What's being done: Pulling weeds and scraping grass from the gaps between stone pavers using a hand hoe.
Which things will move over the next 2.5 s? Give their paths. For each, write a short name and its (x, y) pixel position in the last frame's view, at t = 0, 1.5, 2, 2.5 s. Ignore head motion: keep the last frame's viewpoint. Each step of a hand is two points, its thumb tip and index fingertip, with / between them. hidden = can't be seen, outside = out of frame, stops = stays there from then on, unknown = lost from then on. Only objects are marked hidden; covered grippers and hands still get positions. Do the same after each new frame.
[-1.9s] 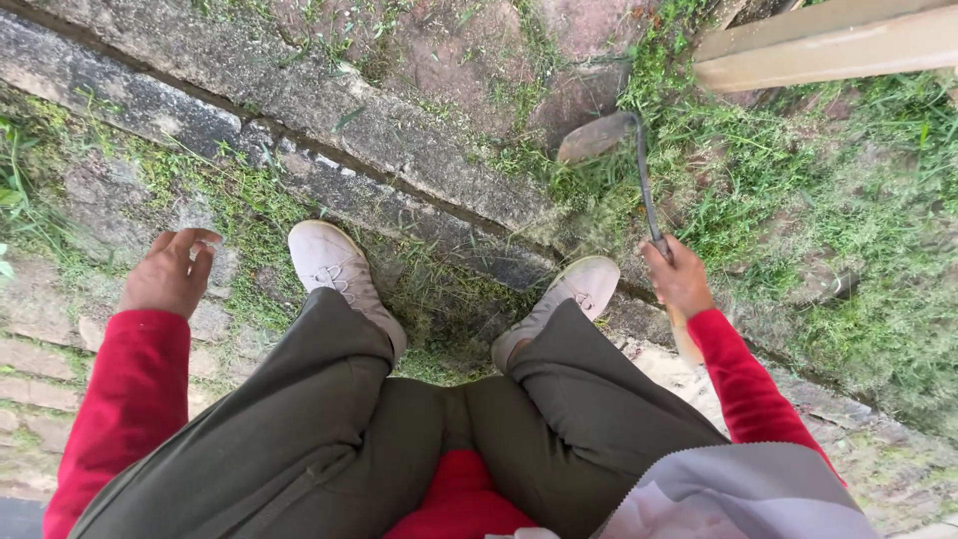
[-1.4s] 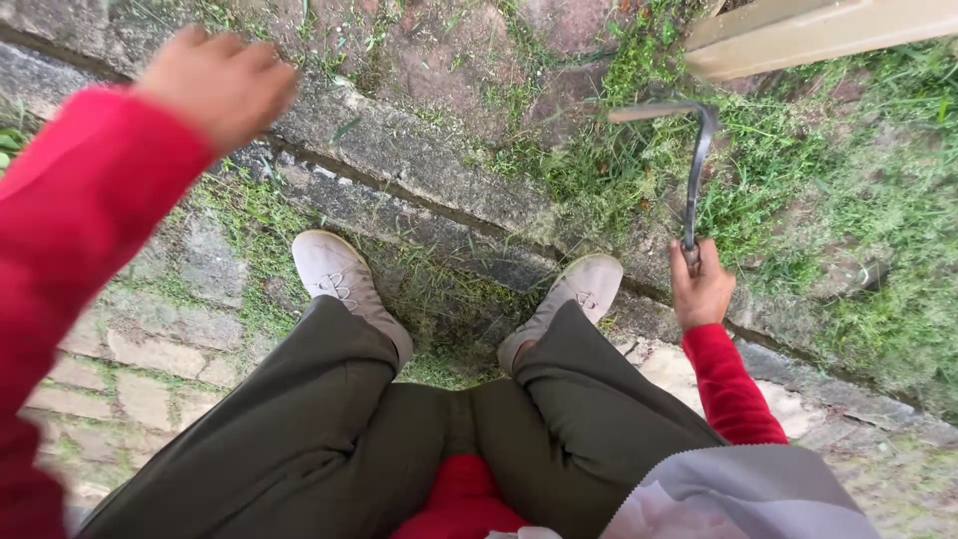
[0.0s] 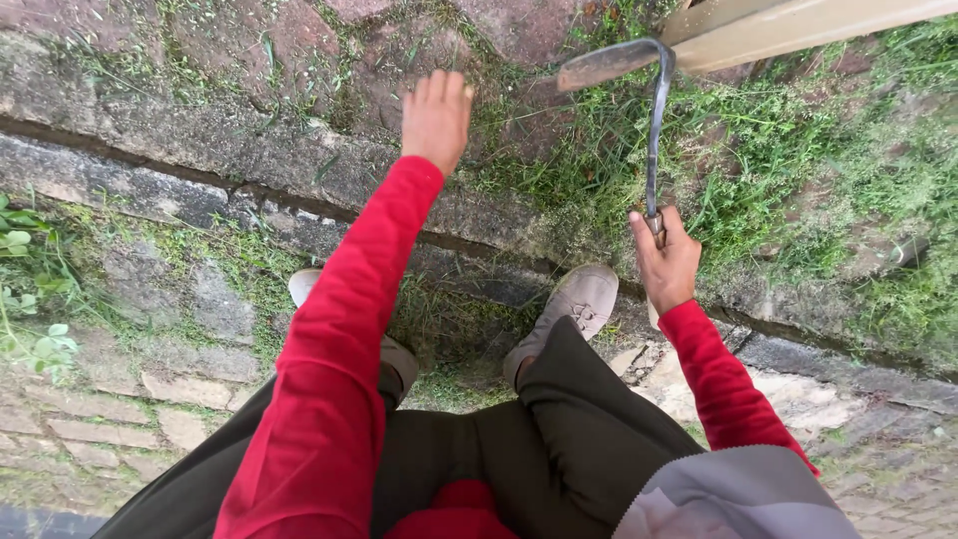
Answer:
hand hoe with wooden handle: (653, 165) (758, 187) stops
left hand: (473, 94)/(462, 84) (560, 184)/(563, 154) (534, 167)/(540, 138) (536, 169)/(543, 143)
right hand: (637, 217)/(647, 237) (570, 68)/(624, 58) (630, 79)/(644, 62) (619, 82)/(651, 100)

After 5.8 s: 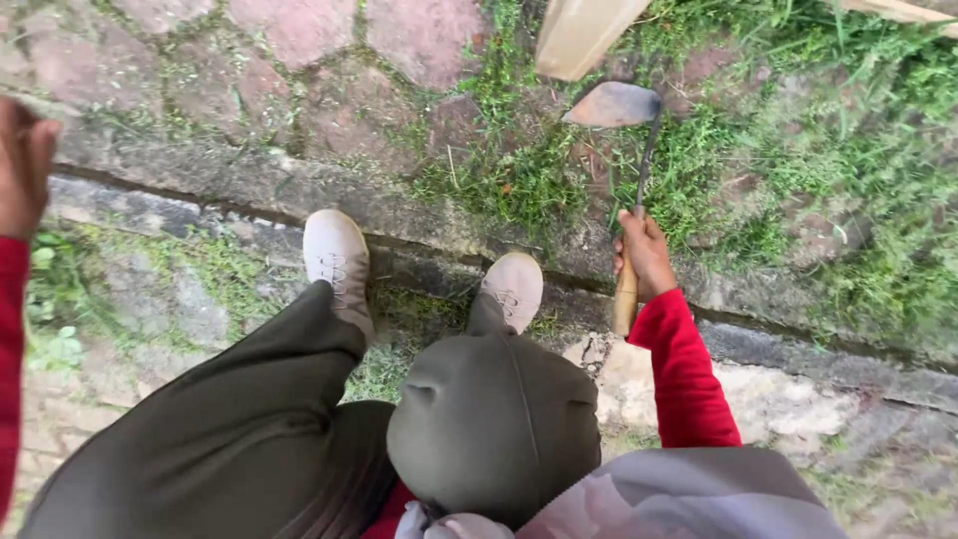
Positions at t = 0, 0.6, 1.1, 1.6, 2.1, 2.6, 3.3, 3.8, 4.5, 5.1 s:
hand hoe with wooden handle: (642, 187) (648, 215) (635, 232) (641, 237) (625, 231) (618, 236) stops
right hand: (620, 218)/(622, 225) (623, 256)/(625, 264) (619, 278)/(623, 293) (619, 282)/(621, 296) (606, 273)/(607, 288) (601, 269)/(603, 286) (599, 279)/(599, 295) (603, 277)/(604, 294) stops

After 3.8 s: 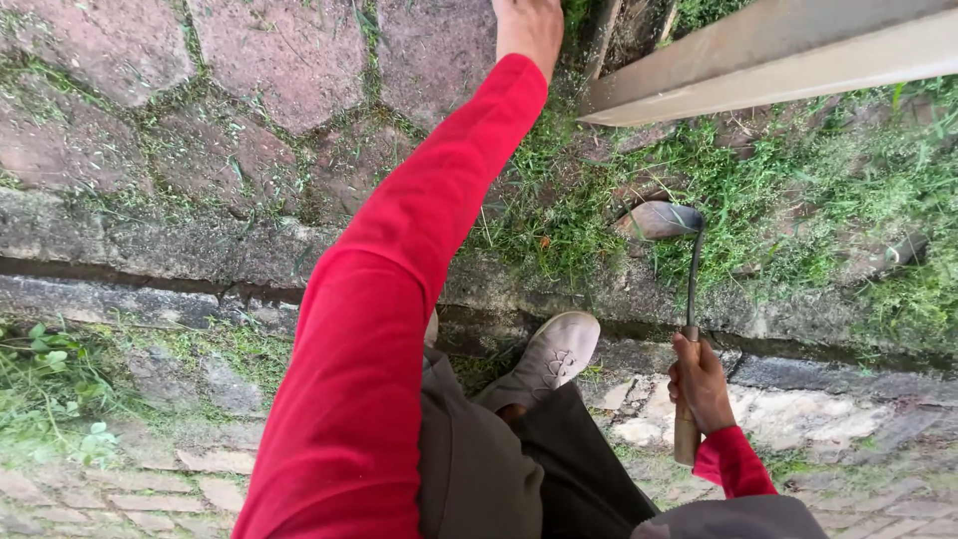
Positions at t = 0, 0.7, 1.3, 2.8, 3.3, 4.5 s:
left hand: (531, 15)/outside (517, 73)/(505, 84) (525, 128)/(515, 127) (541, 129)/(558, 93) (531, 141)/(534, 106) (521, 111)/(532, 49)

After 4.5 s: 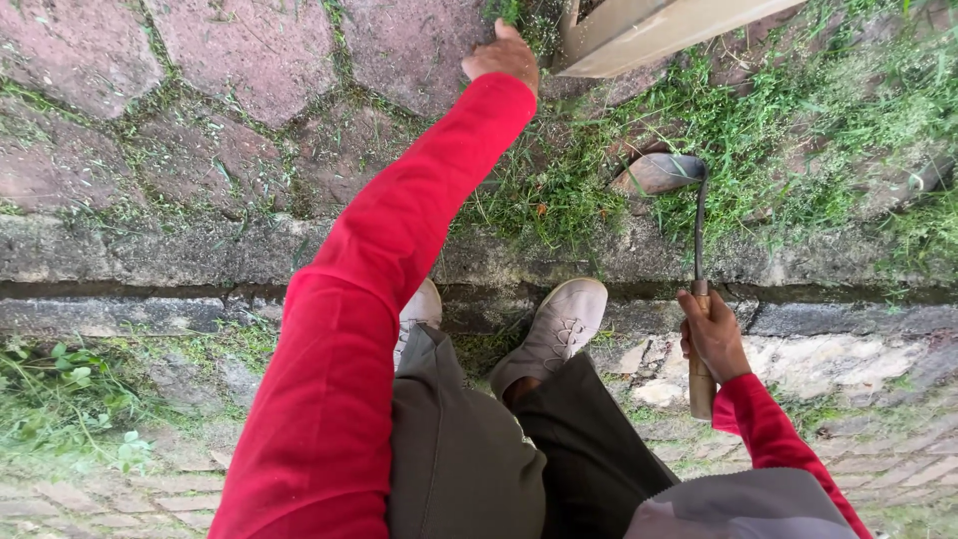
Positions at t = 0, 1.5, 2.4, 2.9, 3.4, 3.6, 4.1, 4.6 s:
hand hoe with wooden handle: (699, 249) (675, 202) (517, 176) (468, 205) (467, 230) (424, 173) (405, 194) (417, 204)
clump of green weeds: (509, 12) (489, 30) (383, 51) (60, 331) hidden hidden hidden hidden
left hand: (502, 80)/(506, 12) (496, 86)/(486, 68) (401, 47)/(407, 52) (70, 348)/(71, 354) unknown
right hand: (681, 296)/(685, 309) (648, 258)/(649, 266) (518, 223)/(526, 224) (491, 242)/(510, 251) (501, 269)/(517, 266) (463, 211)/(485, 209) (465, 225)/(486, 218) (471, 236)/(494, 234)

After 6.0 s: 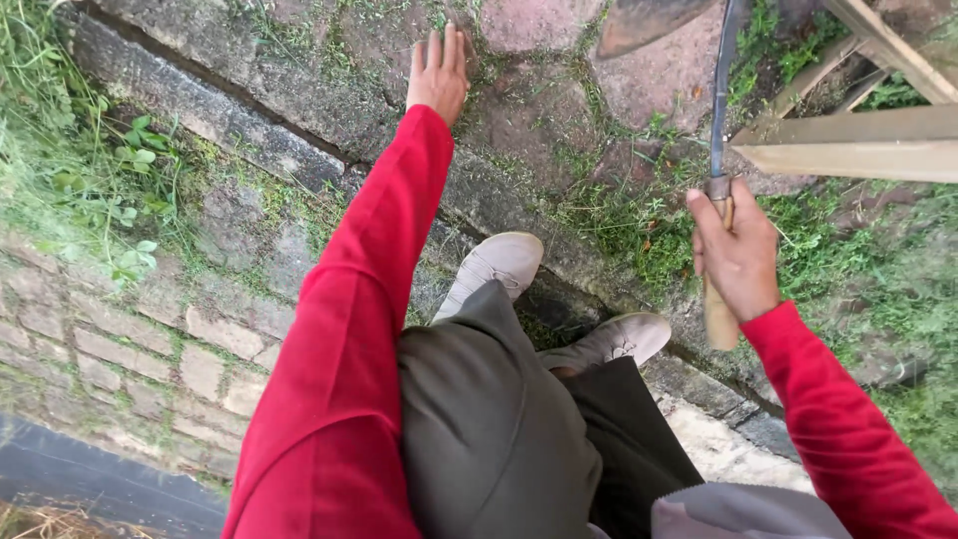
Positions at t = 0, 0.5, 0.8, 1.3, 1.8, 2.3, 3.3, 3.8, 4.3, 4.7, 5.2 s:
hand hoe with wooden handle: (717, 135) (498, 57) (467, 88) (584, 139) (636, 124) (633, 105) stops
left hand: (461, 85)/(467, 35) (367, 114)/(379, 93) (40, 155)/(32, 123) (306, 69)/(310, 75) (618, 87)/(633, 69) (607, 107)/(618, 98) (517, 166)/(523, 160) (526, 243)/(535, 239) (524, 262)/(533, 262) stops
right hand: (691, 194)/(700, 211) (492, 87)/(493, 104) (477, 130)/(487, 142) (596, 199)/(611, 210) (615, 171)/(608, 176) (790, 138)/(735, 78) (718, 68)/(760, 72) (716, 60)/(709, 66) (739, 2)/(819, 11) (759, 31)/(772, 31) (752, 14)/(776, 29)

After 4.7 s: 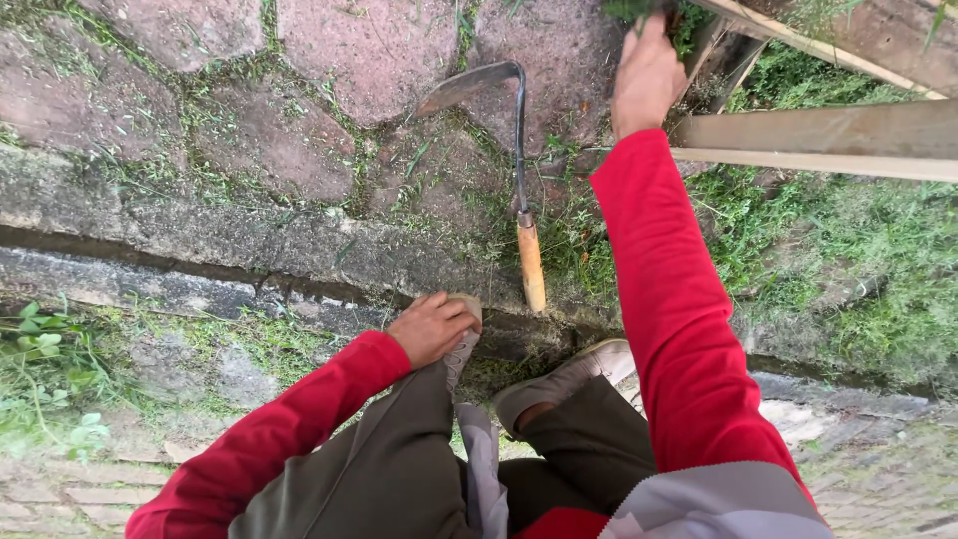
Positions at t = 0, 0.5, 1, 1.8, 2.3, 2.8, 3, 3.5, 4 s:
left hand: (465, 337)/(474, 332) (466, 336)/(476, 330) (465, 337)/(474, 330) (462, 334)/(473, 326) (460, 332)/(471, 324) (465, 306)/(474, 296) (453, 229)/(468, 222) (377, 203)/(397, 204) unknown
right hand: (634, 28)/(648, 23) (618, 26)/(647, 31) (599, 16)/(601, 14) (660, 50)/(687, 24) (656, 46)/(670, 48) (633, 76)/(630, 93) (599, 132)/(609, 126) (450, 239)/(447, 205) (512, 231)/(531, 231)

